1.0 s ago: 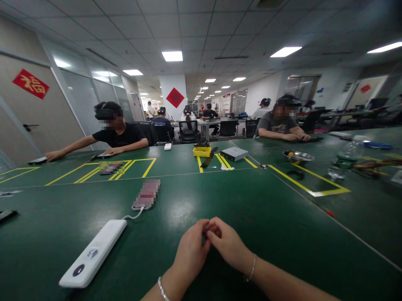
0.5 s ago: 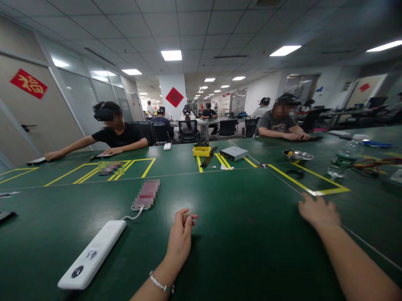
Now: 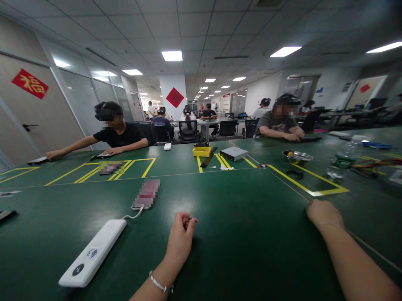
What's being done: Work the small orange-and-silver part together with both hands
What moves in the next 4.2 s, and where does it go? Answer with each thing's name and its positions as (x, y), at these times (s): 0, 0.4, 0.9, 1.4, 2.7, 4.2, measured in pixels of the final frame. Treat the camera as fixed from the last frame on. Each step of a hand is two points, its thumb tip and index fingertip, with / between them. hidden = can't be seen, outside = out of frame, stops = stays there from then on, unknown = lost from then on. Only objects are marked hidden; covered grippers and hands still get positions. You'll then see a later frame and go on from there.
small silver and black piece: hidden (192, 223) (195, 224) (198, 226) (205, 225) hidden
left hand: (193, 219)/(190, 217) (197, 222)/(194, 219) (200, 226)/(199, 224) (202, 226)/(207, 219) (204, 229)/(206, 227) (197, 226)/(197, 219)

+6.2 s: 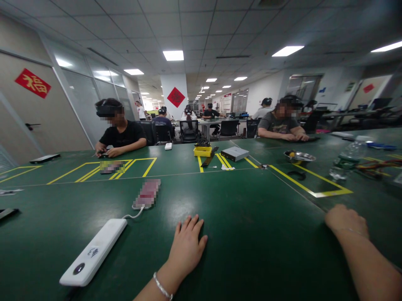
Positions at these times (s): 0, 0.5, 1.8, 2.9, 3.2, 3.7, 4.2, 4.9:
small orange plastic piece: hidden hidden hidden (203, 222) (204, 223) (204, 221) (201, 223) (217, 210)
small silver and black piece: hidden hidden hidden (202, 223) (202, 224) (202, 224) (203, 226) (217, 213)
left hand: (205, 237)/(205, 221) (205, 237)/(204, 221) (199, 223)/(202, 222) (203, 226)/(207, 223) (202, 228)/(202, 224) (203, 228)/(203, 220) (205, 229)/(205, 227) (205, 234)/(204, 216)
right hand: (333, 212)/(337, 211) (314, 200)/(313, 203) unknown

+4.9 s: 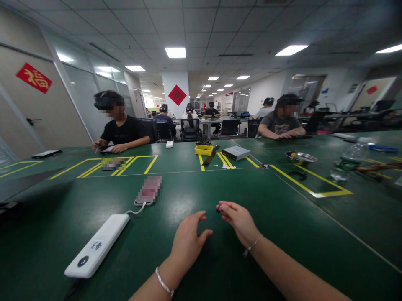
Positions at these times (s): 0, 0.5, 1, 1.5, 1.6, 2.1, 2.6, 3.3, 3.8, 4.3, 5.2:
small orange plastic piece: (221, 207) (254, 208) (287, 209) (319, 210) (319, 210) (319, 210) (319, 210) (319, 210) (319, 210) (278, 213) (213, 216)
small silver and black piece: (219, 210) (257, 212) (294, 214) (330, 216) (330, 216) (330, 216) hidden hidden (204, 222) (199, 220) (204, 221)
left hand: (207, 231)/(205, 214) (204, 230)/(206, 227) (204, 233)/(206, 227) (203, 232)/(205, 219) (203, 232)/(204, 218) (205, 233)/(205, 219) (205, 233)/(206, 219) (207, 234)/(205, 217) (205, 226)/(207, 220) (200, 222)/(201, 214) (201, 221)/(205, 212)
right hand: (222, 205)/(219, 203) (324, 211)/(324, 209) (320, 207)/(325, 209) (274, 194)/(277, 188) (246, 201)/(246, 192) (266, 197)/(267, 190) (320, 211)/(316, 209) (255, 199)/(253, 198) (227, 211)/(224, 203) (313, 208)/(309, 209) (215, 219)/(211, 214)

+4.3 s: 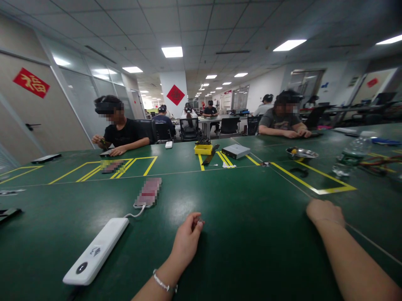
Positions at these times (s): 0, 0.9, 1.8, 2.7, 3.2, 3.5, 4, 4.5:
small orange plastic piece: (280, 213) (213, 219) (212, 221) (207, 220) (207, 222) (265, 209) (319, 198) (321, 201)
left hand: (201, 223)/(202, 216) (202, 223)/(205, 213) (203, 227)/(202, 220) (202, 225)/(202, 224) (202, 227)/(203, 226) (206, 228)/(207, 221) (201, 231)/(200, 216) (202, 233)/(200, 218)
right hand: (316, 206)/(312, 206) (215, 220)/(212, 215) (212, 223)/(211, 216) (215, 227)/(207, 216) (213, 230)/(206, 218) (208, 224)/(209, 216) (312, 200)/(310, 197) unknown

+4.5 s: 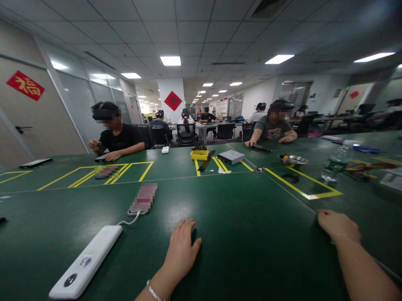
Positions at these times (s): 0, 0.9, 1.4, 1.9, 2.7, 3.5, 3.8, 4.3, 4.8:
small orange plastic piece: (310, 206) (315, 215) (315, 215) (315, 215) (315, 215) hidden hidden hidden (204, 225)
small silver and black piece: hidden (322, 218) hidden hidden (208, 223) (192, 223) (194, 222) (197, 227) (196, 227)
left hand: (197, 240)/(195, 224) (200, 238)/(200, 227) (201, 238)/(200, 228) (201, 239)/(200, 228) (206, 234)/(208, 227) (192, 222)/(195, 223) (195, 226)/(196, 218) (194, 224)/(201, 234) (198, 233)/(198, 226)

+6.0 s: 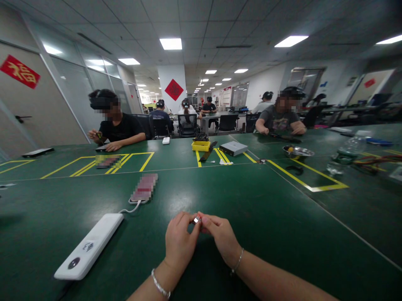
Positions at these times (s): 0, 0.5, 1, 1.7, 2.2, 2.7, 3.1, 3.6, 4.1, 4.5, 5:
small orange plastic piece: (200, 216) (207, 209) (260, 209) (312, 209) (312, 209) (312, 209) (312, 209) (312, 209) (312, 209) hidden hidden
small silver and black piece: (196, 220) (206, 214) (258, 213) (316, 211) (316, 211) hidden hidden hidden hidden (193, 214) (197, 216)
left hand: (198, 221)/(198, 221) (202, 226)/(204, 209) (187, 218)/(189, 207) (194, 223)/(198, 213) (198, 228)/(200, 216) (199, 228)/(201, 216) (198, 228)/(200, 216) (199, 227)/(201, 216) (206, 228)/(206, 217) (191, 215)/(193, 208) (196, 220)/(197, 213)
right hand: (202, 218)/(196, 215) (209, 215)/(208, 210) (286, 193)/(285, 192) (245, 198)/(243, 191) (254, 194)/(255, 187) unknown

